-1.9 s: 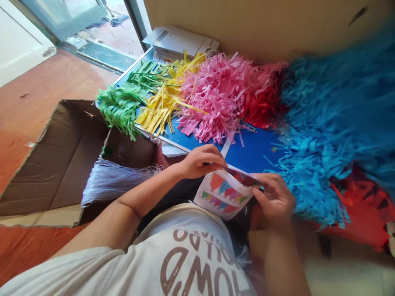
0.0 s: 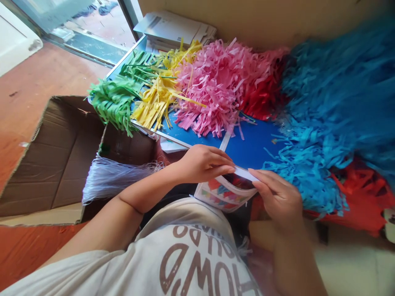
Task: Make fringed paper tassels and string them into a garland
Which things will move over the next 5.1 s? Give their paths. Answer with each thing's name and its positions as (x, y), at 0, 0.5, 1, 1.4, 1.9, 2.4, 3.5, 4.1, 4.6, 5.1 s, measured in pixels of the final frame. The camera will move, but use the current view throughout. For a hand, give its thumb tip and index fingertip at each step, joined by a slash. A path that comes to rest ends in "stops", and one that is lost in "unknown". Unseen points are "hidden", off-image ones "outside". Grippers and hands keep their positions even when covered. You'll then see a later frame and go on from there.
white box printed with colorful tassels: (226, 189) (227, 190) (229, 191) (229, 191) (230, 193) (231, 193) (215, 195) (224, 193) (235, 195) (248, 206)
left hand: (233, 173)/(236, 169) (239, 177)/(239, 175) (233, 174)/(247, 169) (230, 172)/(243, 165) (245, 171)/(233, 172) (240, 175)/(236, 178) (222, 191)/(214, 174) (228, 200)/(215, 177) (234, 189)/(249, 175) (241, 202)/(271, 202)
right hand: (254, 181)/(248, 171) (253, 183)/(249, 172) (253, 180)/(246, 173) (255, 180)/(250, 167) (258, 186)/(251, 175) (254, 184)/(249, 178) (233, 187)/(221, 176) (244, 195)/(241, 172) (245, 194)/(250, 184) (252, 201)/(249, 189)

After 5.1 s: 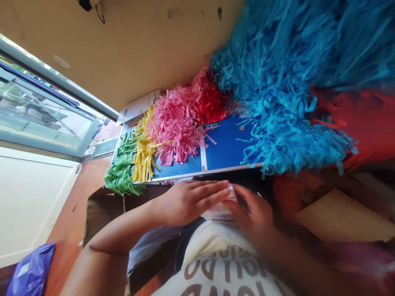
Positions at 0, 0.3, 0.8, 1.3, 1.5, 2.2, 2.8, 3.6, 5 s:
white box printed with colorful tassels: (222, 206) (233, 198) (231, 200) (230, 201) (229, 201) (228, 203) (231, 203) (218, 203) (221, 200)
left hand: (210, 205)/(231, 191) (212, 210)/(230, 199) (214, 212)/(227, 203) (216, 209)/(228, 201) (216, 210)/(228, 203) (213, 208)/(222, 204) (214, 216)/(226, 207) (203, 207)/(207, 198) (216, 200)/(216, 195)
right hand: (227, 199)/(226, 188) (227, 201)/(225, 191) (222, 207)/(218, 187) (226, 209)/(218, 188) (225, 210)/(218, 188) (227, 208)/(218, 188) (228, 210)/(222, 188) (232, 207)/(230, 187) (230, 193)/(233, 188)

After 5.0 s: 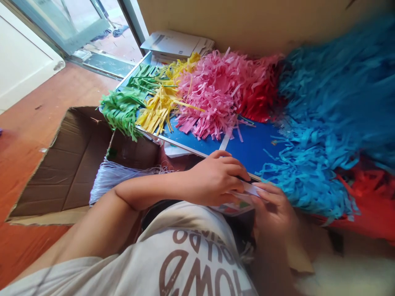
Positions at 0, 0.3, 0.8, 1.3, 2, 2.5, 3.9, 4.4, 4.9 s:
white box printed with colorful tassels: (241, 198) (237, 197) (242, 199) (258, 209) (245, 207) (249, 209) (268, 215) (279, 265) (249, 233)
tan sticker sheet: (299, 253) (299, 253) (299, 253) (299, 253) (299, 253) (299, 253) hidden hidden (259, 222)
left hand: (243, 198)/(240, 192) (237, 195)/(228, 188) (236, 192)/(245, 189) (236, 200)/(250, 200) (239, 208)/(245, 200) (237, 204)/(248, 203) (243, 194)/(278, 213) (251, 244)/(268, 257) (228, 225)/(240, 230)
right hand: (250, 196)/(255, 194) (251, 196)/(257, 195) (254, 201)/(267, 187) (260, 223)/(286, 193) (253, 208)/(258, 205) (251, 207)/(260, 203) unknown

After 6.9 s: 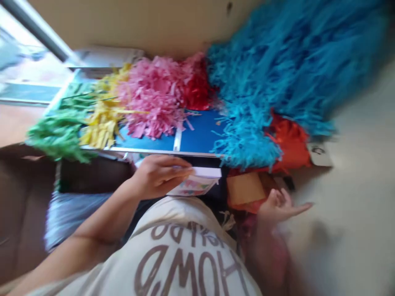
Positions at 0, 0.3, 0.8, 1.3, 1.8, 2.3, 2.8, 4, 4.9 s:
white box printed with colorful tassels: (197, 181) (194, 182) (196, 180) (194, 179) (200, 157) (202, 160) (198, 157) (190, 176) (196, 149)
left hand: (185, 176)/(195, 174) (171, 178)/(179, 173) (159, 179)/(162, 170) (157, 181)/(161, 177) (164, 180)/(166, 175) (171, 182)/(174, 178) (171, 182)/(177, 177) (161, 185)/(172, 180) (116, 140)/(121, 124)

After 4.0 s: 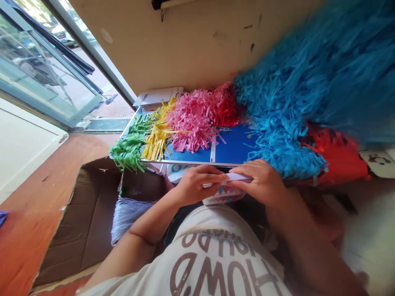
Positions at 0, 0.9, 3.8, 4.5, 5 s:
white box printed with colorful tassels: (225, 187) (230, 160) (118, 184) stops
bundle of white strings: (130, 214) (130, 214) (151, 219) (164, 208) (151, 210)
single white string: hidden hidden hidden (179, 196) (193, 187)
left hand: (219, 183)/(231, 178) (184, 148)/(183, 138) (160, 194)/(165, 194) (147, 197)/(146, 199) (188, 193)/(191, 184)
right hand: (231, 182)/(233, 173) (240, 165)/(239, 166) (215, 190)/(220, 191) (177, 189)/(178, 190) (195, 180)/(198, 189)

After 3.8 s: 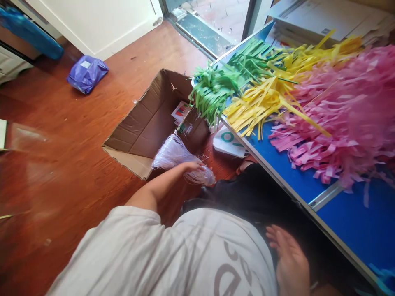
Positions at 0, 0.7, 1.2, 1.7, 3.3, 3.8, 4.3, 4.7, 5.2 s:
bundle of white strings: (179, 156) (193, 160) (183, 150) stops
single white string: hidden (231, 193) (278, 231) (301, 249) hidden (281, 247) stops
left hand: (204, 156)/(207, 158) (199, 160)/(198, 163) (267, 235)/(274, 219) (262, 208)/(257, 199) unknown
right hand: (276, 230)/(273, 227) (241, 194)/(235, 186) (305, 244)/(286, 247) outside unknown

